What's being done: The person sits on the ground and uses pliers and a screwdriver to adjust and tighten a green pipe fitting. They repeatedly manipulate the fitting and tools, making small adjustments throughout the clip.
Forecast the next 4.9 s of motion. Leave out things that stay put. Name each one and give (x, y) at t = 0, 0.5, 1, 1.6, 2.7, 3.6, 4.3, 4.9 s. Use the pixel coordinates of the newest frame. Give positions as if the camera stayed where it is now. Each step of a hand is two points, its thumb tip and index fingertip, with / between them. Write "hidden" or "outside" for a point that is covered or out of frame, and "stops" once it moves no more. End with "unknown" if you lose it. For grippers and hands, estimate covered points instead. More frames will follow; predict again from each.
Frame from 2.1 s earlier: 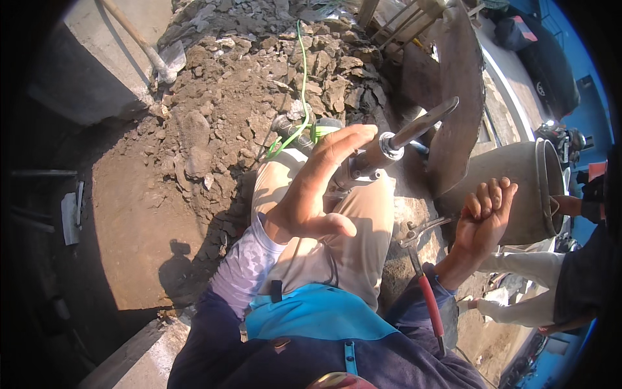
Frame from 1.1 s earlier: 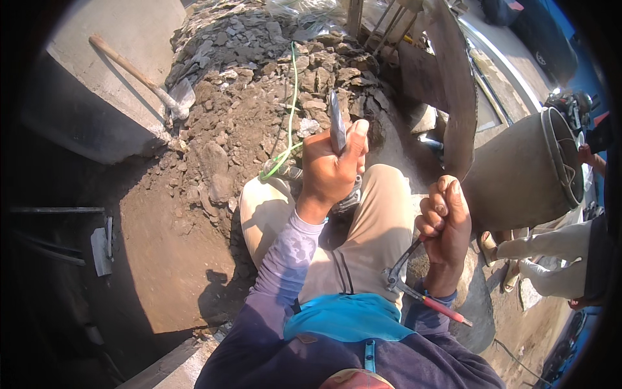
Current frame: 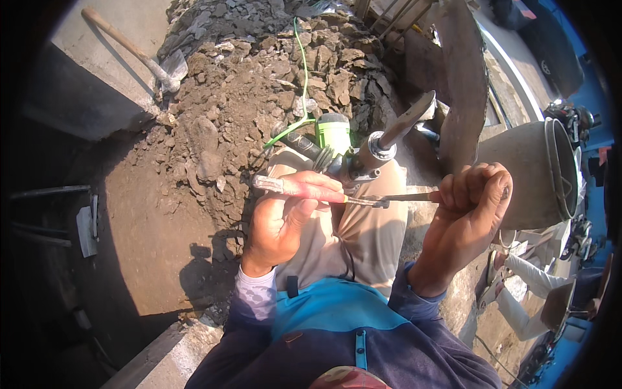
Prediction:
green demolition hammer with chisel bit: (350, 163) (350, 163) (350, 163) (343, 165) (344, 173) (373, 139) (349, 158) (370, 160)
red-handled pliers: (374, 199) (367, 177) (408, 232) (419, 234) hidden hidden hidden hidden
left hand: (318, 202)/(333, 197) (316, 168)/(323, 161) (395, 242)/(406, 217) (281, 131)/(282, 119) (269, 116)/(280, 127) (284, 198)/(280, 173) (347, 230)/(323, 187) (357, 225)/(341, 190)
right hand: (506, 178)/(487, 172) (500, 184)/(472, 177) (472, 256)/(445, 204) (445, 209)/(433, 209) (359, 156)/(371, 133) (370, 32)/(378, 39) (321, 106)/(327, 101) (369, 124)/(358, 110)

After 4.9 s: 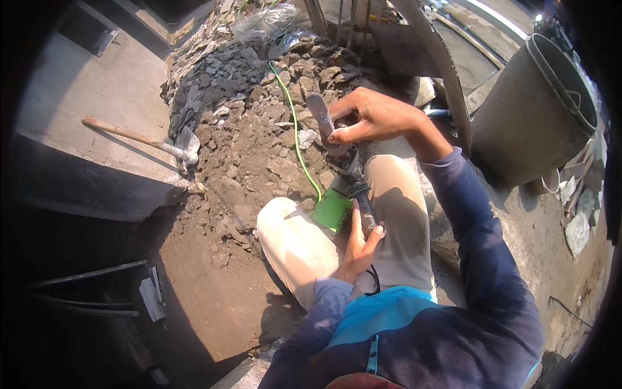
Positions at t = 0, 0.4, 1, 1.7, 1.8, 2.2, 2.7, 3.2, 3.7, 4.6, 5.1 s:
green demolition hammer with chisel bit: (348, 169) (354, 164) (349, 163) (358, 153) (357, 156) (350, 166) (348, 169) (341, 165) stops
red-handled pliers: hidden hidden (420, 191) (405, 200) (391, 212) (369, 237) (368, 233) (397, 186) (393, 144) (404, 129) (400, 120)
left hand: (378, 229)/(357, 202) (365, 229)/(358, 210) (352, 172)/(341, 170) (403, 208)/(390, 183) (408, 226)/(405, 206) (381, 239)/(387, 235) (379, 235)/(382, 231) (397, 189)/(388, 168) (437, 150)/(422, 154) (396, 126)/(385, 98) (401, 105)/(370, 84)
right hand: (333, 140)/(323, 130) (336, 138)/(326, 124) (417, 186)/(414, 163) (399, 183)/(402, 184) (407, 177)/(388, 183) (362, 153)/(356, 145) (358, 152)/(357, 145) (417, 156)/(400, 158) (411, 30)/(405, 70) (387, 29)/(387, 58) (390, 30)/(389, 61)

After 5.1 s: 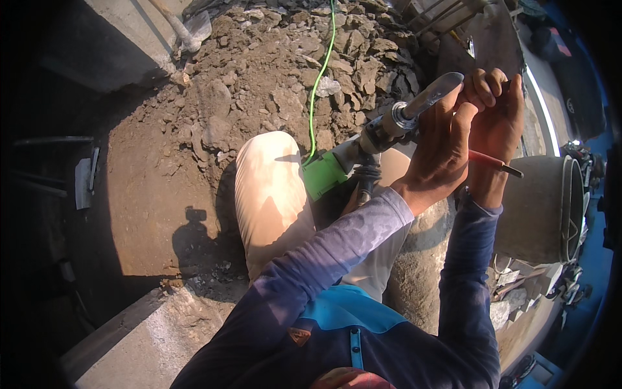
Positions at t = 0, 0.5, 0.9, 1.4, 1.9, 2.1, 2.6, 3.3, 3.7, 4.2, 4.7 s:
red-handled pliers: (468, 148) (470, 151) (467, 129) (467, 135) (466, 151) (473, 162) (471, 152) (472, 146) (475, 141) (473, 139) (471, 147)
left hand: (472, 134)/(475, 101) (467, 136)/(466, 92) (466, 131)/(463, 80) (469, 127)/(476, 103) (470, 144)/(482, 107) (482, 155)/(491, 109) (485, 149)/(482, 95) (471, 131)/(475, 95) (478, 133)/(477, 90) (483, 123)/(475, 80) (486, 146)/(485, 94)
right hand: (518, 78)/(499, 97) (530, 90)/(500, 93) (559, 190)/(518, 62) (543, 135)/(518, 83) (526, 101)/(510, 118) (526, 80)/(514, 101) (503, 55)/(497, 79) (504, 58)/(498, 82) (498, 49)/(494, 75) (503, 54)/(490, 66) (513, 80)/(501, 78)

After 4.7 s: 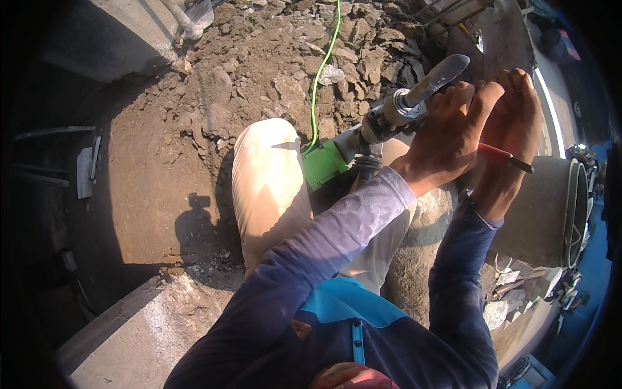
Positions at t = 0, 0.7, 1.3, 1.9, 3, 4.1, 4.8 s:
red-handled pliers: (478, 142) (485, 144) (484, 136) (483, 136) (466, 168) (485, 130) (481, 110)
left hand: (494, 142)/(495, 87) (498, 139)/(490, 74) (488, 127)/(483, 69) (493, 127)/(485, 69) (482, 198)/(512, 122) (479, 118)/(483, 62) (483, 103)/(482, 49)
right hand: (525, 75)/(511, 72) (526, 62)/(509, 61) (510, 40)/(498, 52) (509, 45)/(499, 55) (537, 124)/(522, 118) (503, 37)/(493, 48) (583, 142)/(505, 24)

